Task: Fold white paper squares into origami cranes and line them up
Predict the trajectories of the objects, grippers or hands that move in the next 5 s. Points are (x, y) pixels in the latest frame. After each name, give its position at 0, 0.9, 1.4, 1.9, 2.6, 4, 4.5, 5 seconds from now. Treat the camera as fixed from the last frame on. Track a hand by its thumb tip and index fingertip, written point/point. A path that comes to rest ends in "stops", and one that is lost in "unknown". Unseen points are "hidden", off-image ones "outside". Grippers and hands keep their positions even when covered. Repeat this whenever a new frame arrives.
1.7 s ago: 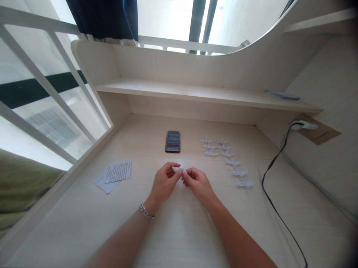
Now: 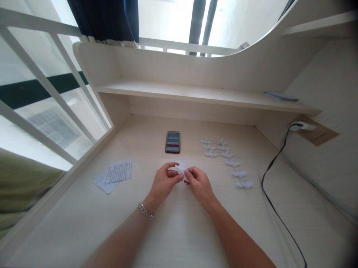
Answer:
left hand: (184, 176)/(180, 165) (181, 171)/(180, 177) (182, 172)/(181, 174) (180, 171)/(180, 176) (181, 171)/(181, 176) (180, 170)/(182, 169) (183, 174)/(178, 169) (184, 175)/(180, 170)
right hand: (185, 172)/(185, 176) (180, 178)/(182, 184) (183, 173)/(182, 180) (179, 178)/(181, 185) (183, 174)/(183, 180) (188, 171)/(186, 177) (185, 173)/(182, 173) (188, 169)/(187, 176)

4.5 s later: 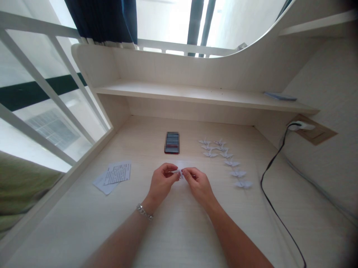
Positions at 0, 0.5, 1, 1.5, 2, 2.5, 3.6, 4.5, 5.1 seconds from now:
left hand: (181, 175)/(177, 169) (183, 175)/(179, 170) (184, 178)/(182, 180) (179, 172)/(179, 175) (180, 172)/(179, 177) (179, 171)/(178, 177) (171, 164)/(175, 169) (181, 174)/(180, 169) (183, 176)/(182, 175)
right hand: (184, 173)/(181, 173) (187, 169)/(186, 176) (185, 172)/(185, 171) (183, 172)/(184, 172) (184, 173)/(184, 177) (179, 176)/(181, 183) (181, 175)/(181, 180) (185, 173)/(182, 170) (184, 177)/(183, 175)

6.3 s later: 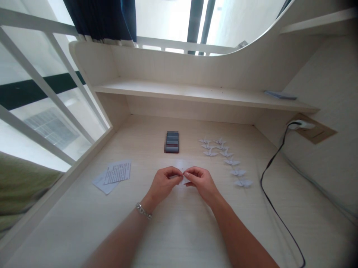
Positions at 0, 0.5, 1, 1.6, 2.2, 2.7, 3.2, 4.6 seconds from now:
left hand: (183, 177)/(183, 177) (182, 178)/(183, 175) (183, 176)/(182, 173) (181, 175)/(180, 171) (182, 178)/(180, 172) (181, 176)/(178, 171) (181, 178)/(181, 172) (182, 178)/(180, 174)

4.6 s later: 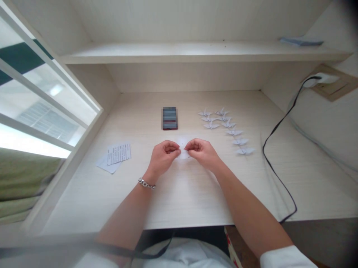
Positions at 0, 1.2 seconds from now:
right hand: (189, 152)/(186, 149) (183, 145)/(181, 143)

